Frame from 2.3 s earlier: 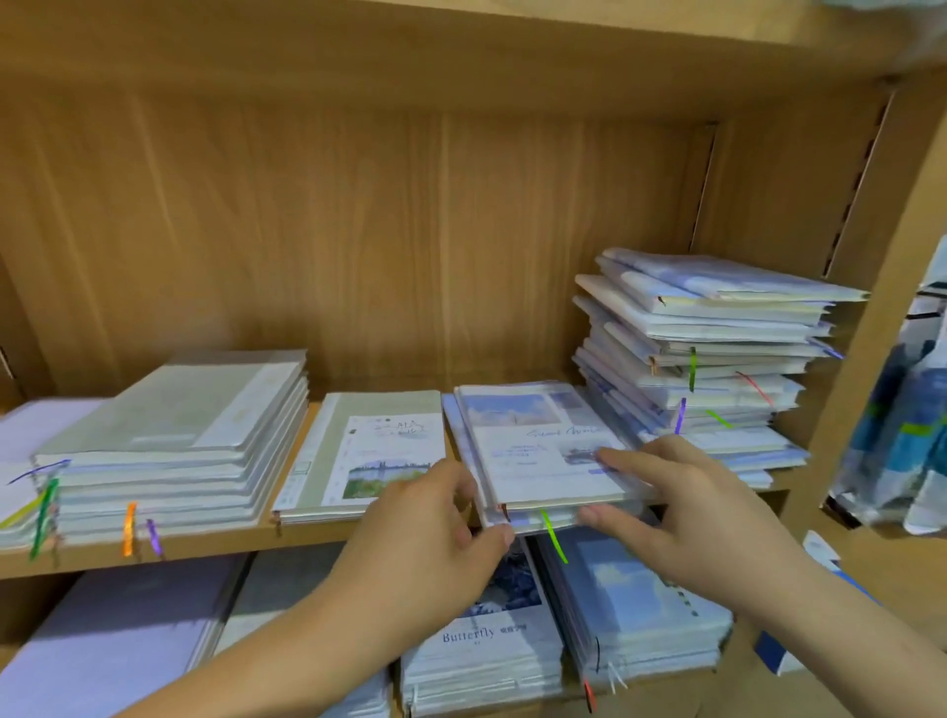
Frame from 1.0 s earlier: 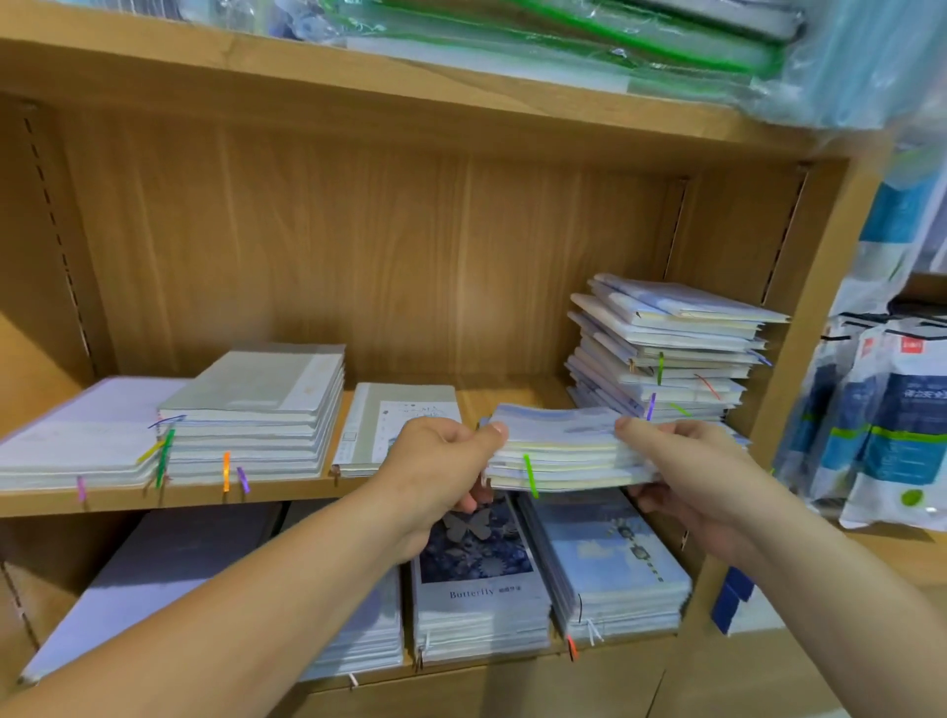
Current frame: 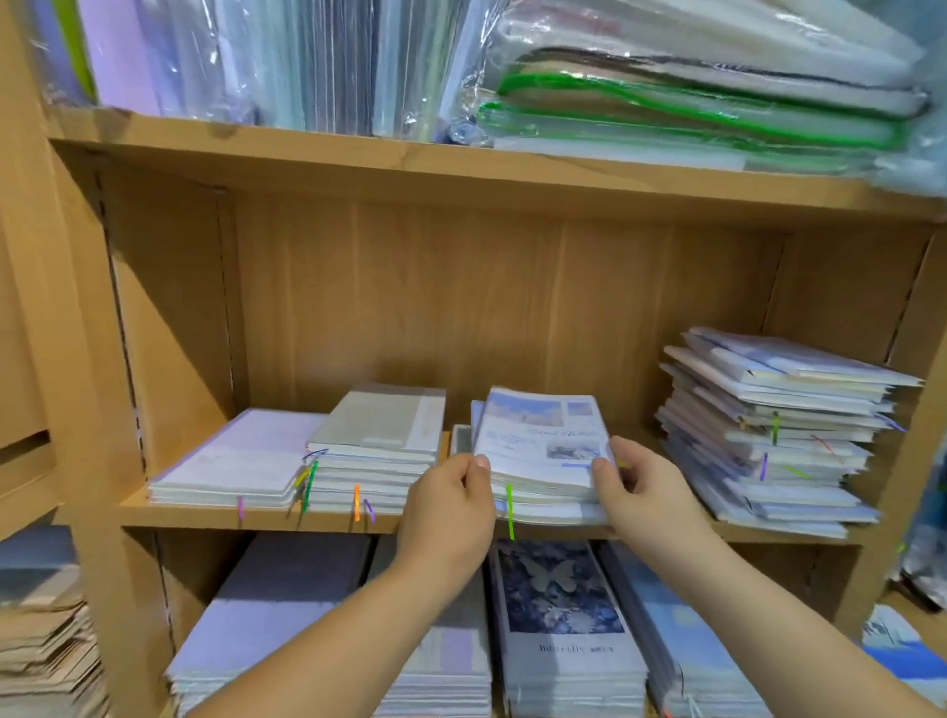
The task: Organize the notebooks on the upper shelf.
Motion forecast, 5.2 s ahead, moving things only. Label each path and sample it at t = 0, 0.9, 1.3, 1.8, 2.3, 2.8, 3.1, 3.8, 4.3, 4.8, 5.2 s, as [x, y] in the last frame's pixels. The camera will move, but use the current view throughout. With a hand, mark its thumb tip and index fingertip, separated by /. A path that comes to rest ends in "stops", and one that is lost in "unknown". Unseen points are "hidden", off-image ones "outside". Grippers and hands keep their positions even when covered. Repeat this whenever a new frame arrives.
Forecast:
stack of white and blue picture-cover notebooks with green ribbon: [542, 447] [543, 468] [537, 459] [527, 453] [521, 461] stops
left hand: [478, 451]/[467, 500] [503, 533]/[507, 487] [487, 525]/[473, 493] [503, 516]/[483, 517] [481, 526]/[469, 530] [487, 506]/[480, 493] [484, 507]/[467, 506] [470, 479]/[462, 490] [476, 507]/[456, 499] [462, 499]/[456, 523] [477, 525]/[442, 535]
right hand: [592, 457]/[573, 448] [574, 555]/[584, 478] [574, 519]/[589, 473] [570, 514]/[581, 517] [553, 535]/[579, 536] [559, 494]/[567, 464] [552, 505]/[563, 483] [559, 512]/[569, 472] [556, 524]/[559, 503] [569, 505]/[564, 490] [552, 542]/[569, 531]

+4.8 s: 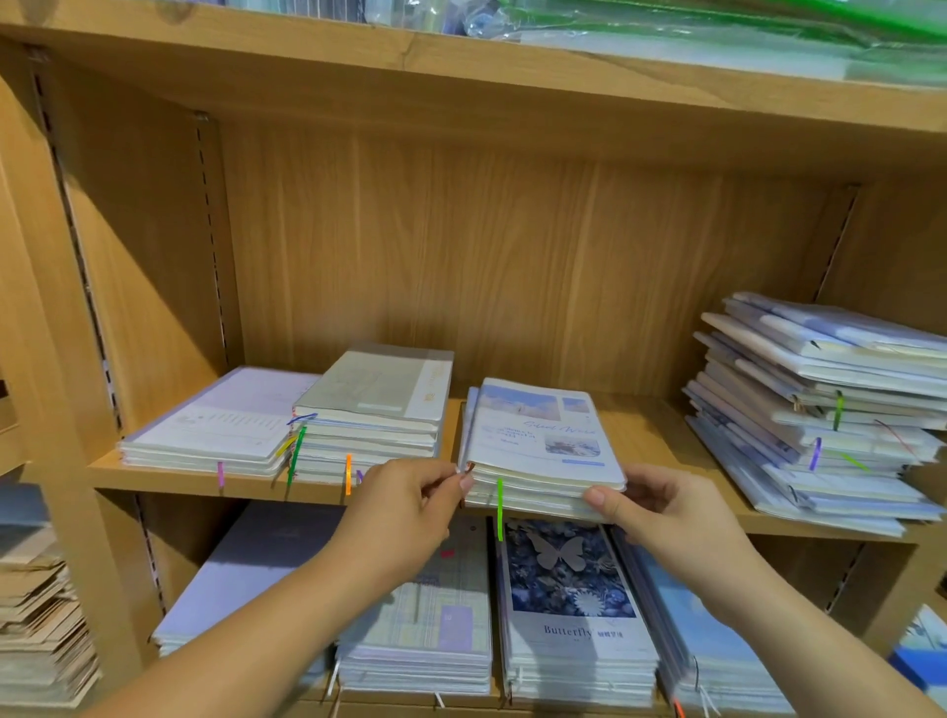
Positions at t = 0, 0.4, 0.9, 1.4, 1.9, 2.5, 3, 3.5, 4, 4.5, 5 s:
stack of white and blue picture-cover notebooks with green ribbon: [540, 438] [541, 437] [542, 429] [539, 427] [541, 432] [536, 426] [531, 425] [532, 428] [535, 425] [541, 426] [607, 448]
left hand: [466, 475]/[459, 501] [481, 504]/[442, 514] [491, 492]/[461, 495] [483, 488]/[451, 506] [484, 496]/[457, 504] [488, 482]/[452, 487] [488, 462]/[473, 468] [487, 395]/[454, 399] [498, 397]/[470, 392] [504, 442]/[495, 440] [560, 425]/[533, 477]
right hand: [589, 489]/[583, 471] [567, 528]/[588, 518] [579, 495]/[623, 508] [572, 505]/[628, 521] [574, 526]/[613, 517] [578, 478]/[588, 442] [583, 419]/[571, 442] [553, 397]/[576, 405] [560, 392]/[598, 436] [575, 431]/[609, 464] [642, 451]/[706, 478]

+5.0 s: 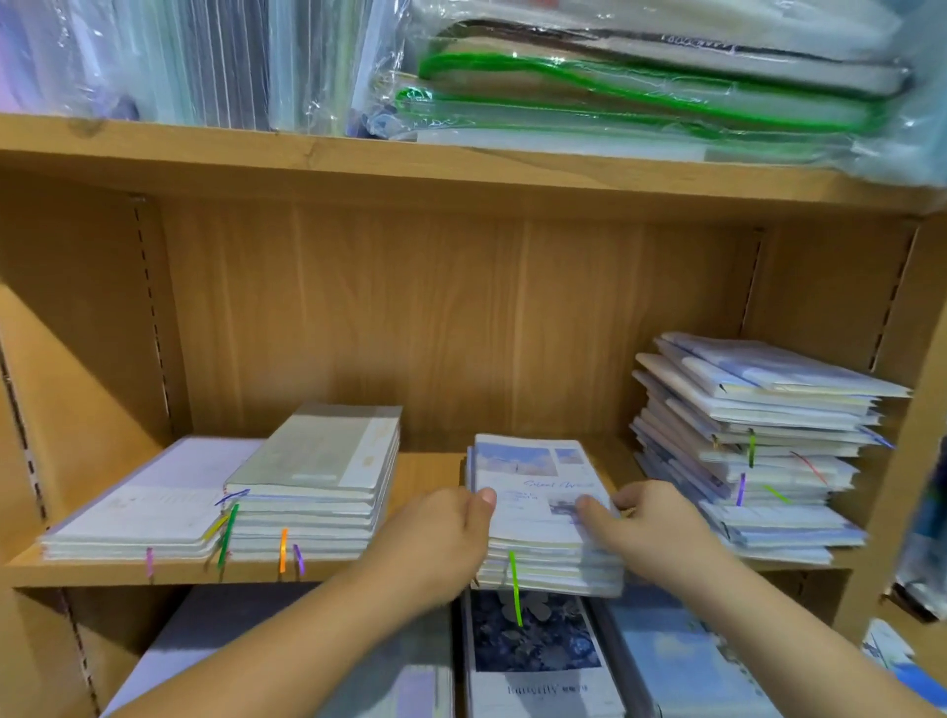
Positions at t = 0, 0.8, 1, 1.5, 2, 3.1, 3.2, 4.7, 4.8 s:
stack of white and blue picture-cover notebooks with green ribbon: [540, 502] [549, 506] [545, 505] [543, 504] [541, 502] [536, 497] [537, 495] [476, 481] [476, 481]
left hand: [491, 484]/[469, 538] [487, 456]/[505, 473] [487, 460]/[505, 478] [486, 472]/[506, 490] [478, 459]/[509, 496] [505, 582]/[475, 562] [507, 580]/[473, 558] [428, 550]/[395, 572] [422, 549]/[387, 575]
right hand: [577, 500]/[636, 525] [585, 468]/[608, 500] [582, 471]/[603, 499] [590, 482]/[604, 518] [587, 472]/[617, 535] [578, 598]/[614, 579] [577, 593]/[605, 565] [507, 573]/[533, 559] [502, 575]/[537, 561]

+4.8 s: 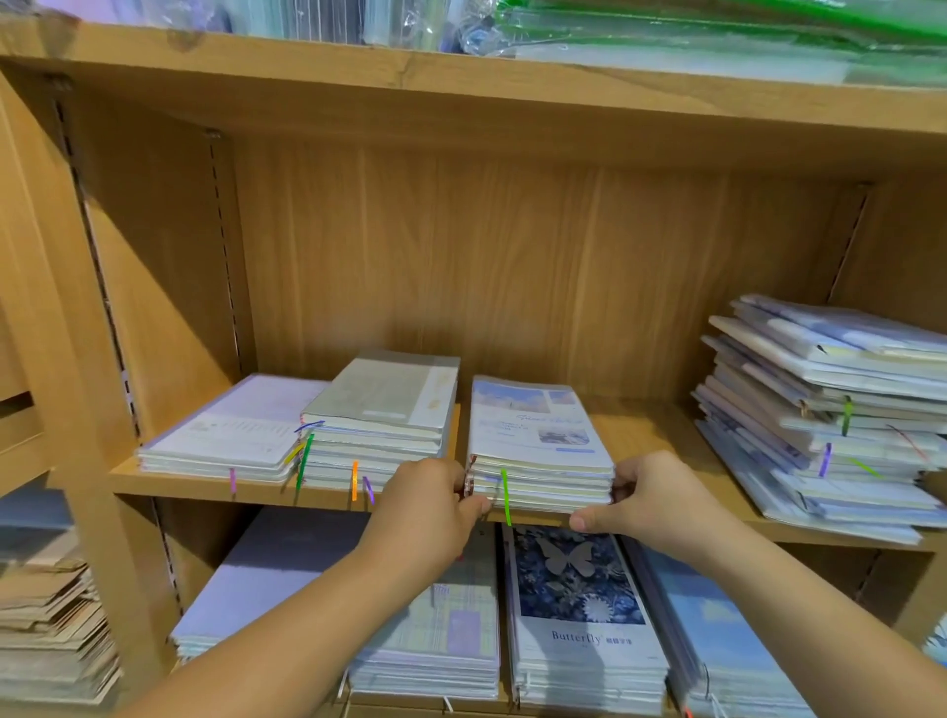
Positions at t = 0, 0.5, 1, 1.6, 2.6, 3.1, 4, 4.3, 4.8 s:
blue and white mountain-cover notebooks: [880, 332] [880, 332] [880, 332] [880, 332] [865, 321] [865, 317] [471, 354] [286, 338] [194, 398]
left hand: [485, 492]/[451, 513] [481, 487]/[463, 503] [479, 488]/[462, 509] [686, 472]/[679, 485] [844, 309]/[805, 333] [810, 310]/[798, 327] [403, 353]/[395, 394] [203, 365]/[198, 375] [109, 423]/[119, 418]
right hand: [565, 523]/[598, 514] [569, 523]/[598, 515] [558, 512]/[584, 500] [705, 455]/[741, 476] [909, 349]/[888, 342] [927, 357]/[923, 345] [529, 369]/[529, 348] [346, 357]/[354, 341] [242, 404]/[236, 411]

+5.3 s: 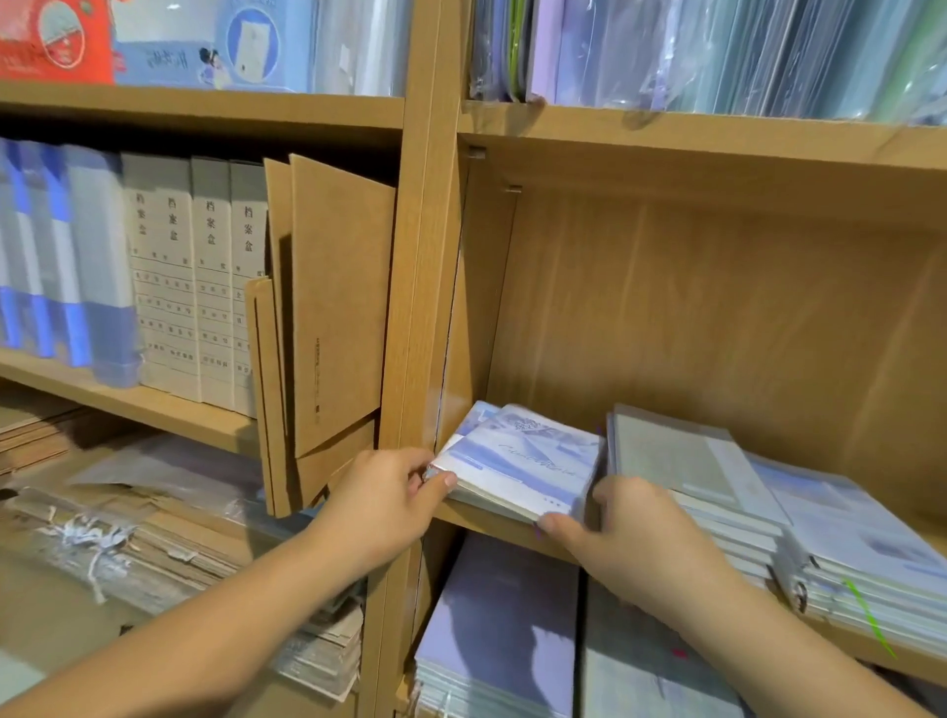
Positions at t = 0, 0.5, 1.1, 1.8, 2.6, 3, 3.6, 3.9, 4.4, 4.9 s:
left hand: [454, 472]/[451, 480] [457, 458]/[454, 460] [459, 454]/[457, 457] [474, 491]/[467, 472] [473, 474]/[466, 455] [465, 469]/[449, 492] [475, 474]/[477, 459] [470, 472]/[471, 447] [449, 490]/[459, 457] [460, 515]/[450, 456]
right hand: [544, 506]/[605, 539] [557, 490]/[567, 537] [566, 481]/[563, 510] [525, 515]/[547, 504] [561, 510]/[576, 518] [549, 511]/[560, 485] [563, 507]/[563, 508] [566, 503]/[564, 510] [562, 510]/[575, 507] [564, 521]/[577, 540]

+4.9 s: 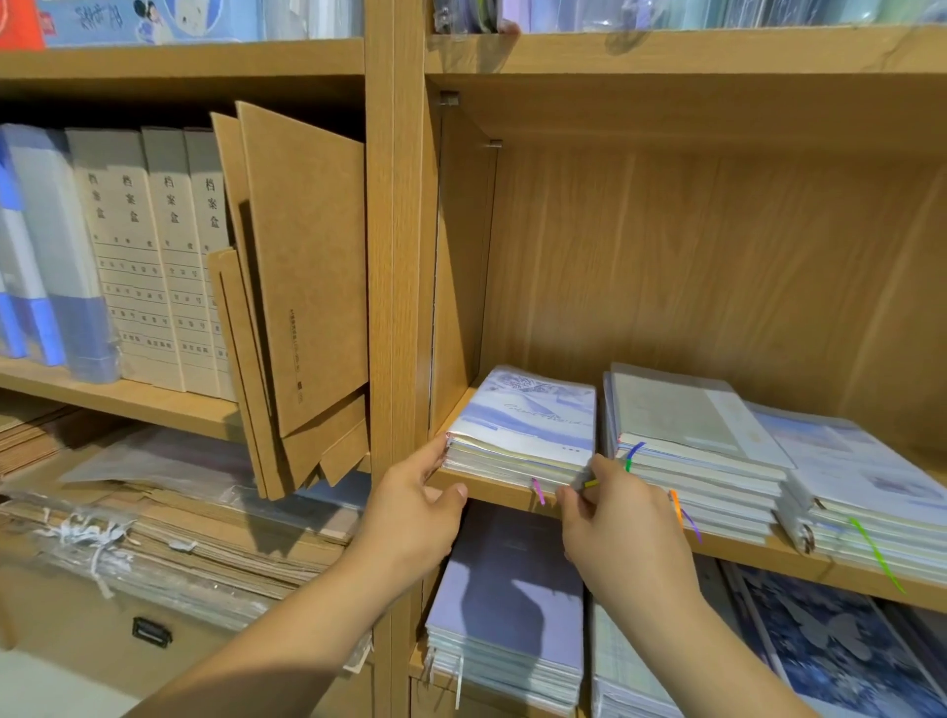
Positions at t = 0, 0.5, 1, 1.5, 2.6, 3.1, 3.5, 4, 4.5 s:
blue and white mountain-cover notebooks: [527, 416] [530, 420] [528, 416] [532, 416] hidden hidden hidden hidden [521, 387]
bunch of lavender and white notebooks: hidden hidden hidden hidden outside outside outside [883, 345] [714, 373]
left hand: [459, 484]/[445, 426] [447, 462]/[442, 459] [472, 460]/[460, 443] [458, 470]/[442, 464] outside outside outside [797, 322]/[754, 374] [652, 365]/[617, 399]
right hand: [565, 481]/[579, 499] [566, 475]/[589, 499] [566, 483]/[585, 504] [561, 483]/[594, 513] outside outside outside outside/[930, 345] [754, 383]/[760, 383]

